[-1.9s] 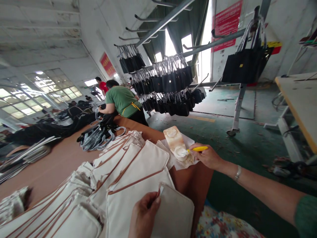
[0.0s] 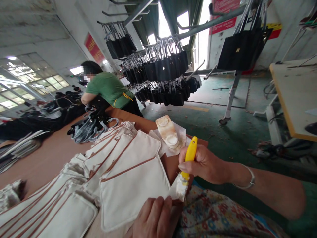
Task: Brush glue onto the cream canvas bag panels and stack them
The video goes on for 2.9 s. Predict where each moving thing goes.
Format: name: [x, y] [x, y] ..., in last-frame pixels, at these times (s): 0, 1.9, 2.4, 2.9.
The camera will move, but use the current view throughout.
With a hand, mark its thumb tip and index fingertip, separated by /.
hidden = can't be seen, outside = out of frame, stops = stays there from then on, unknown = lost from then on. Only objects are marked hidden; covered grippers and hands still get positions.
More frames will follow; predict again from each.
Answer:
yellow-handled glue brush: [186, 169] [191, 149] hidden hidden
cream canvas bag panel: [161, 221] [155, 200] outside outside
left hand: [173, 210]/[171, 202] [141, 188]/[140, 190] [100, 218]/[100, 224] [69, 205]/[67, 198]
right hand: [181, 167]/[186, 171] [192, 141]/[194, 147] unknown

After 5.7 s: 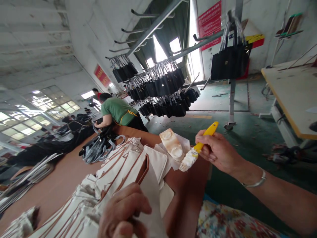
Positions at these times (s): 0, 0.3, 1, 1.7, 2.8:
yellow-handled glue brush: [198, 147] [193, 160] [186, 162] [185, 164] [180, 168]
cream canvas bag panel: [149, 198] [167, 213] [174, 213] [179, 215] [180, 213]
left hand: [131, 218]/[149, 215] [119, 198]/[127, 210] [165, 186]/[163, 189] [169, 190]/[168, 188] [176, 195]/[176, 190]
right hand: [197, 139]/[202, 145] [193, 152]/[194, 156] [184, 157]/[186, 161] [182, 161]/[185, 164] [178, 166]/[180, 171]

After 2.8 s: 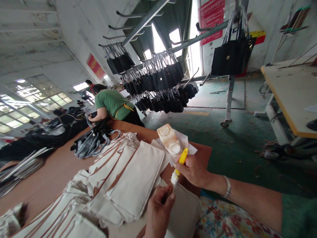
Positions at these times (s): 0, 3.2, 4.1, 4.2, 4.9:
yellow-handled glue brush: [180, 166] [210, 160] [186, 155] [185, 152] [184, 167]
cream canvas bag panel: [179, 213] hidden hidden hidden outside
cream canvas bag panel: [138, 178] [145, 172] [167, 202] [168, 203] [180, 211]
left hand: [175, 193]/[174, 187] [139, 152]/[139, 152] [156, 192]/[158, 192] [157, 192]/[159, 191] [167, 193]/[169, 187]
right hand: [177, 163]/[179, 168] [207, 156]/[207, 163] [186, 157]/[184, 159] [186, 154]/[184, 155] [180, 165]/[181, 168]

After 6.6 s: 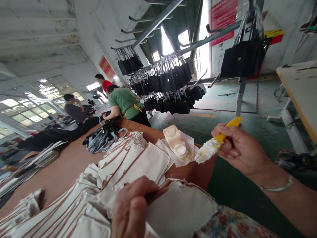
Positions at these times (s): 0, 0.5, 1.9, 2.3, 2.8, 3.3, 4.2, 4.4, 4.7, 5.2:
yellow-handled glue brush: [218, 140] [211, 153] [193, 149] [190, 170] [190, 178] [197, 172] [207, 168] [208, 164] [200, 154] [194, 152]
cream canvas bag panel: [178, 212] [168, 215] [187, 211] [185, 219] [170, 236] outside [83, 237] [91, 223] [97, 212] [97, 212]
cream canvas bag panel: [144, 169] [144, 169] [144, 169] [144, 169] [144, 169] [144, 169] [148, 173] [152, 172] [170, 196] [189, 215]
left hand: [143, 202]/[158, 200] [137, 199]/[136, 211] [174, 199]/[176, 191] [180, 210]/[178, 209] [167, 216]/[168, 218] outside [148, 152]/[144, 152] [150, 157]/[150, 158] [163, 177]/[164, 173] [180, 199]/[181, 194]
right hand: [218, 129]/[223, 139] [210, 144]/[216, 153] [188, 145]/[189, 150] [187, 163]/[190, 166] [184, 167]/[187, 171] [193, 165]/[203, 176] [205, 158]/[207, 167] [207, 154]/[208, 161] [199, 145]/[201, 150] [189, 150]/[190, 155]

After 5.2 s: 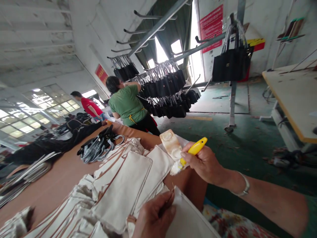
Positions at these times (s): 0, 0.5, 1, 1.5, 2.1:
yellow-handled glue brush: [188, 156] [188, 171] [193, 171] [210, 150] [200, 168]
cream canvas bag panel: [186, 221] [190, 229] [186, 230] [155, 224] [167, 223]
left hand: [177, 205]/[179, 200] [177, 212]/[176, 213] [178, 209]/[177, 215] [109, 218]/[123, 229] [148, 196]/[152, 204]
right hand: [183, 154]/[185, 159] [183, 163]/[186, 167] [188, 162]/[192, 165] [209, 140]/[215, 151] [197, 159]/[203, 167]

